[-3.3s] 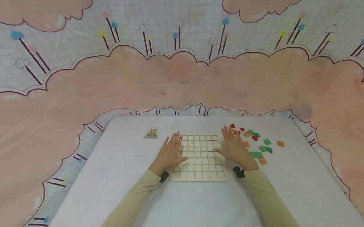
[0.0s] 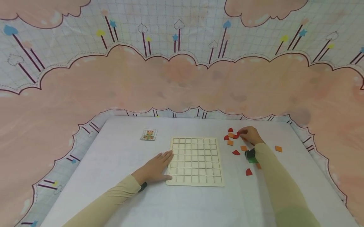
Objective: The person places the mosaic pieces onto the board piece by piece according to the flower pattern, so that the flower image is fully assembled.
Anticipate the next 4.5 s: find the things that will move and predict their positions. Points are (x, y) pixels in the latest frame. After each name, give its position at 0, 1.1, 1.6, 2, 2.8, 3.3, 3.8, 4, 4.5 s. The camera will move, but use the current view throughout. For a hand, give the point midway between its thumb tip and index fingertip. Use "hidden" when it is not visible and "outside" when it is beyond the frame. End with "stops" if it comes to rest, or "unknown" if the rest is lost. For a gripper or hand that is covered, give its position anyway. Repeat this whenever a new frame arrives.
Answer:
red triangle mosaic piece: (239, 133) (239, 134) (234, 130) (219, 131) (199, 141) (195, 145) stops
right hand: (235, 134) (234, 136) (228, 132) (215, 132) (195, 142) (191, 146) stops

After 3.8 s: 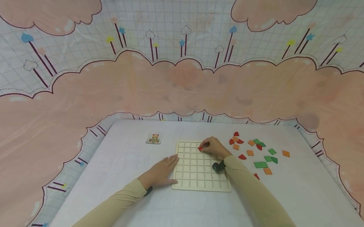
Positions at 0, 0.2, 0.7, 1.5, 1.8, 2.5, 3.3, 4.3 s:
right hand: (197, 149) (197, 149) (197, 148) (233, 138) (237, 140) (237, 142) stops

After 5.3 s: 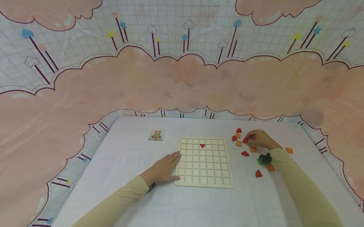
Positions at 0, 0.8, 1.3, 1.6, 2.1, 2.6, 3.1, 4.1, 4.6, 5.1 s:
red quarter-circle mosaic piece: (246, 141) (215, 144) (209, 146) (209, 147) (209, 147) hidden hidden (209, 147) stops
right hand: (242, 141) (211, 144) (206, 147) (205, 147) (205, 147) (200, 146) (201, 145) (231, 137) stops

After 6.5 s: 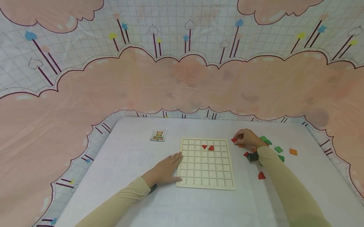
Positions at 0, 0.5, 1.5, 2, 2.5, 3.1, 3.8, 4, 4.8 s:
red quarter-circle mosaic piece: (234, 141) (234, 141) (234, 142) (234, 143) (234, 143) (234, 143) (232, 143) (232, 141) (212, 141)
right hand: (230, 142) (231, 144) (229, 143) (229, 144) (228, 144) (230, 144) (229, 143) (229, 143) (208, 142)

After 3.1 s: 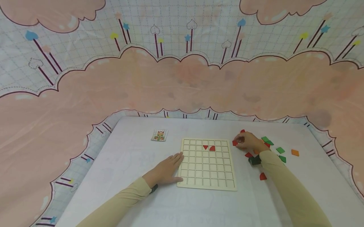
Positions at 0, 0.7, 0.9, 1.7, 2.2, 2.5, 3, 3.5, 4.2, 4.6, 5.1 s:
red quarter-circle mosaic piece: (235, 143) (234, 143) (233, 141) (213, 141) (200, 145) stops
right hand: (231, 144) (230, 143) (230, 143) (209, 142) (197, 147) (196, 149) (197, 150) (198, 148) (218, 143) (235, 143) (241, 145)

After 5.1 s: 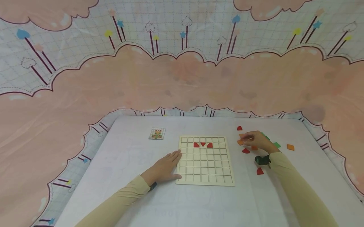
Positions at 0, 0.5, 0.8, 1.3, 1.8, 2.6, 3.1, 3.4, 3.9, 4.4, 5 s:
orange square mosaic piece: (241, 143) (240, 142) (241, 142) (241, 142) (241, 142) (224, 142) (212, 148) stops
right hand: (238, 141) (236, 142) (237, 143) (237, 143) (238, 143) (221, 144) (209, 149) (207, 150) (207, 151) (209, 149) (234, 135)

